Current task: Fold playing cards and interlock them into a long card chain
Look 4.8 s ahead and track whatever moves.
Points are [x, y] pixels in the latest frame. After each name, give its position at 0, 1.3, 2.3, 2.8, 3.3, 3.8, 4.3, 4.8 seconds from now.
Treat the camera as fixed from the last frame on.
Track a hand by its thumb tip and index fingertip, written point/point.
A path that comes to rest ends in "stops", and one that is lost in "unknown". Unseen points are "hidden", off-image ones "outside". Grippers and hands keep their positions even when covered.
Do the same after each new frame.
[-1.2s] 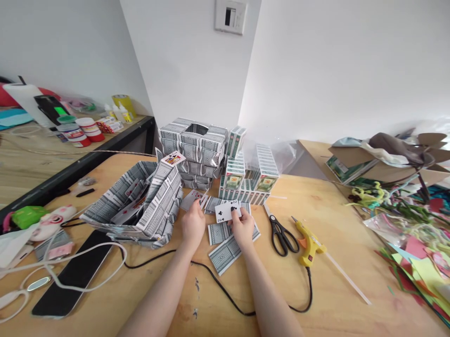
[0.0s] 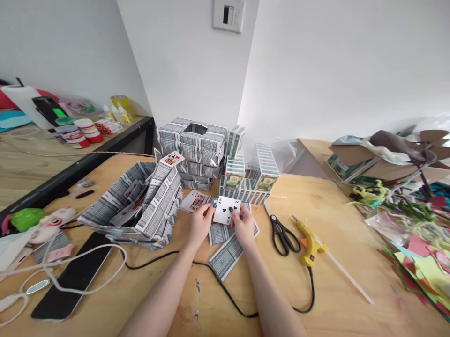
spades playing card: [236, 207] [217, 212] [215, 212] [234, 208] stops
left hand: [214, 208]/[216, 207] [214, 212]/[219, 210] [219, 215]/[222, 214] [220, 214]/[222, 213] [220, 213]/[221, 213] [219, 210]/[217, 219] stops
right hand: [233, 209]/[233, 210] [233, 209]/[231, 213] [229, 212]/[233, 221] stops

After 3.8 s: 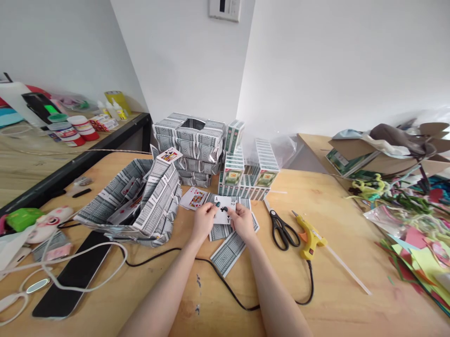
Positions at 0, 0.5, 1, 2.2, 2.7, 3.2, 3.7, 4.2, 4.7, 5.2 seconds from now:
right hand: [227, 208]/[233, 214] [225, 209]/[232, 216] [227, 208]/[231, 215] [231, 208]/[228, 205] [235, 209]/[232, 207] [236, 209]/[234, 208] [235, 208]/[232, 208] [238, 207]/[235, 203] [239, 207]/[235, 204] [232, 209]/[228, 208]

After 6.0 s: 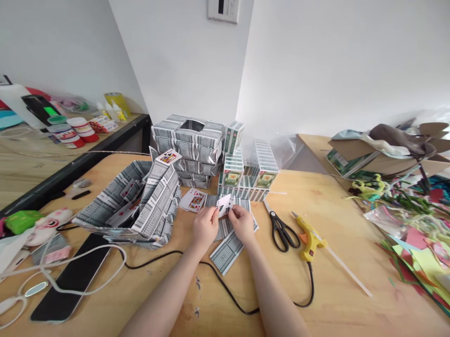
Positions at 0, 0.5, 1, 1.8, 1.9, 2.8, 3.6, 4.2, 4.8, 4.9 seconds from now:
spades playing card: [227, 206] [229, 204] [228, 204] [223, 211] [223, 211] [213, 212] [212, 207] hidden hidden hidden
clubs playing card: [224, 205] [228, 205] [227, 205] [223, 211] [223, 212] [215, 223] [216, 217] [221, 213] stops
left hand: [217, 211]/[218, 217] [224, 216]/[223, 222] [224, 216]/[223, 222] [221, 210]/[214, 220] [220, 211]/[213, 220] [223, 211]/[222, 210] [218, 205]/[219, 203] stops
right hand: [231, 211]/[227, 214] [231, 211]/[229, 214] [232, 210]/[229, 214] [231, 207]/[228, 214] [230, 207]/[228, 215] [220, 215]/[225, 226] [221, 215]/[216, 211] [227, 209]/[226, 207] stops

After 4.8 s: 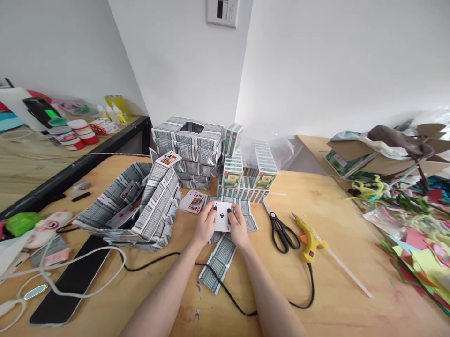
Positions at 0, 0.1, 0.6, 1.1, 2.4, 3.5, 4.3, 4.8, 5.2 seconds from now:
clubs playing card: [222, 216] [222, 216] [222, 218] [223, 221] [222, 219] [221, 218] [227, 213] [229, 212] [229, 208]
left hand: [216, 211]/[221, 204] [216, 212]/[222, 205] [216, 213]/[221, 208] [215, 214]/[221, 213] [217, 210]/[220, 211] [217, 211]/[221, 209] [222, 213]/[225, 210] [223, 216]/[228, 208] [222, 213]/[222, 201]
right hand: [229, 213]/[227, 208] [229, 213]/[227, 209] [229, 213]/[228, 211] [230, 214]/[228, 213] [226, 211]/[226, 213] [225, 217]/[222, 213] [233, 212]/[229, 211] [236, 211]/[232, 210] [239, 207]/[237, 208]

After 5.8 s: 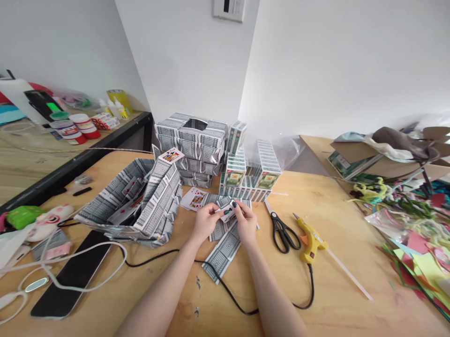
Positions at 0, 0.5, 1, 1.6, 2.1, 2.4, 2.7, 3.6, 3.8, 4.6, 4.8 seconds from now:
left hand: [225, 211]/[222, 214] [219, 206]/[220, 204] [215, 204]/[220, 205] [214, 208]/[218, 207] [214, 209]/[219, 206] [214, 211]/[220, 208] [215, 211]/[219, 208] [219, 209]/[219, 208] [219, 210]/[219, 207] stops
right hand: [236, 206]/[234, 202] [228, 211]/[229, 212] [229, 209]/[229, 210] [227, 210]/[229, 207] [228, 210]/[227, 207] [228, 212]/[228, 211] [227, 212]/[228, 211] [231, 208]/[226, 209] [228, 208]/[225, 216] [226, 211]/[220, 214] [226, 212]/[223, 220]

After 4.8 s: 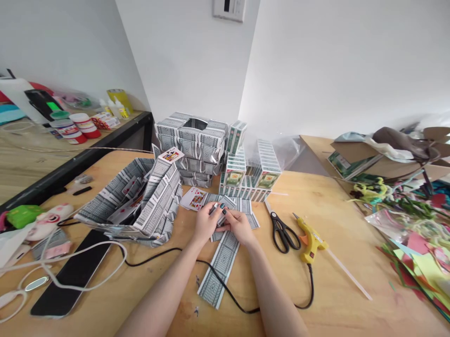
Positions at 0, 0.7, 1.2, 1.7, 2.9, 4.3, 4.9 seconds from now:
right hand: [226, 212]/[223, 220] [225, 213]/[222, 221] [224, 216]/[218, 218] [225, 217]/[219, 216] [232, 213]/[228, 208] stops

